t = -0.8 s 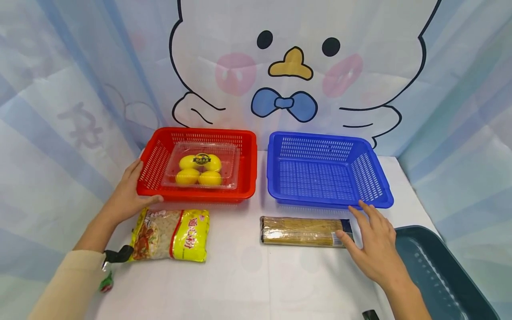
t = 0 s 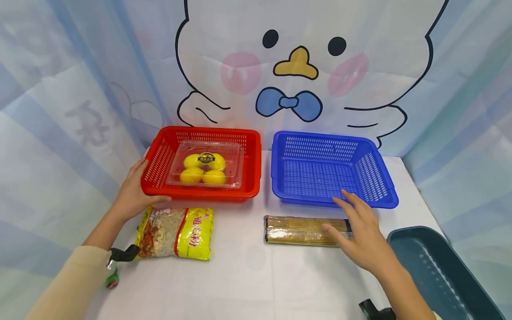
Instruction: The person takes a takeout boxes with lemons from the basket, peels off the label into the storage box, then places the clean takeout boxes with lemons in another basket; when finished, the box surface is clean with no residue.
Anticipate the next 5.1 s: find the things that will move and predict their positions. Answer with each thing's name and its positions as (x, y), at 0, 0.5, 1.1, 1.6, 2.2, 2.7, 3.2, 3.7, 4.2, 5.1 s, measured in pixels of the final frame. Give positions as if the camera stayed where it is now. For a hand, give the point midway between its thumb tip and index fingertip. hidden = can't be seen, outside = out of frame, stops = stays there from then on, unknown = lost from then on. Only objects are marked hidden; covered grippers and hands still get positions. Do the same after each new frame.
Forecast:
right hand: (328, 211) (302, 191) (263, 173) (246, 167) (236, 160) (233, 155) (233, 154) (232, 158) (236, 155) (237, 155)

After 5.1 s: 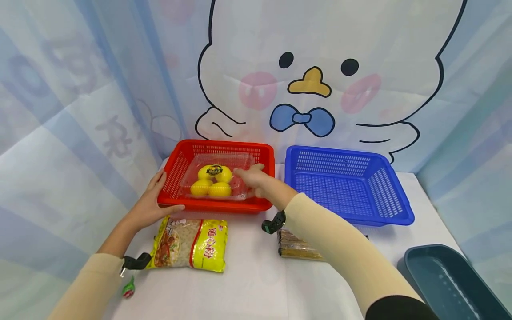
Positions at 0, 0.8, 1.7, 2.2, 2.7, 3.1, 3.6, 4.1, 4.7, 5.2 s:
clear plastic takeout box with lemons: (216, 177) (215, 177) (226, 177) (241, 186) (252, 195) (260, 206) (271, 226) (278, 252) (276, 274) (277, 289)
black and gold label sticker: (214, 170) (214, 169) (227, 167) (243, 176) (254, 186) (262, 197) (274, 216) (279, 242) (276, 264) (276, 280)
right hand: (251, 167) (250, 168) (260, 168) (278, 178) (288, 190) (298, 203) (312, 220) (318, 243) (316, 263) (316, 283)

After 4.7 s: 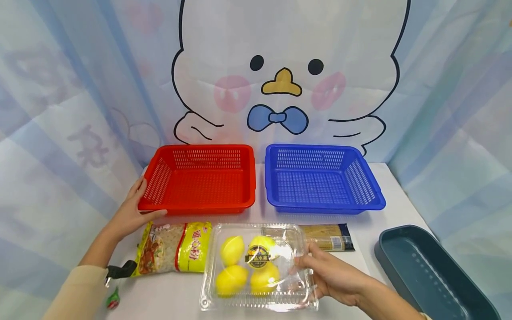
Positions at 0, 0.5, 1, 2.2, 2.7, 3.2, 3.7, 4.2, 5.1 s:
clear plastic takeout box with lemons: (258, 267) (259, 281) stops
black and gold label sticker: (257, 257) (257, 272) (256, 278) stops
right hand: (295, 253) (296, 272) (294, 272) (300, 277) (299, 275) stops

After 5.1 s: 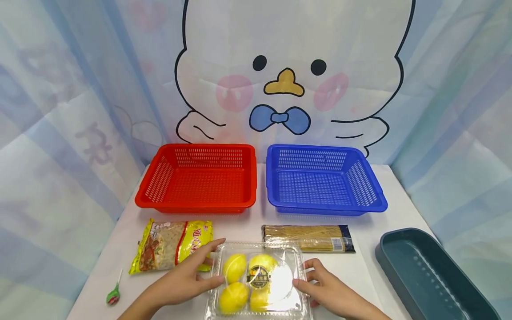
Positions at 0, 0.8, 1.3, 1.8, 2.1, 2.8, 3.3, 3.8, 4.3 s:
left hand: (227, 254) (227, 264) (231, 267) (231, 270) (231, 273) (229, 278) stops
right hand: (298, 272) (298, 271) (297, 257) (284, 255) (267, 269) (247, 291) (248, 288) (254, 284) (256, 282)

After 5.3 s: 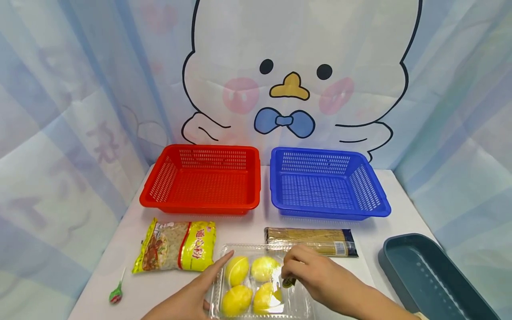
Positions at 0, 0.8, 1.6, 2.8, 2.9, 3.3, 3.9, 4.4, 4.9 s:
black and gold label sticker: (288, 282) (325, 269) (372, 255) (417, 267) (419, 268) (417, 275) (410, 275) stops
right hand: (285, 275) (325, 262) (373, 248) (414, 257) (415, 259) (410, 261) (402, 264) stops

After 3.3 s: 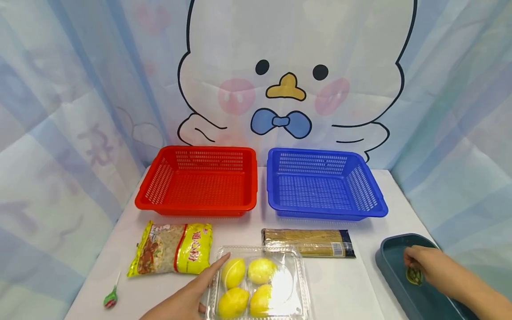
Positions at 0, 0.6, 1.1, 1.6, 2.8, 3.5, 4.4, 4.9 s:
left hand: (231, 282) (231, 282) (231, 281) (230, 281) (223, 266) (221, 269) (223, 275) (224, 273)
right hand: (407, 261) (400, 264) (397, 264) (398, 261) (398, 236) (375, 200) (366, 200) (367, 203)

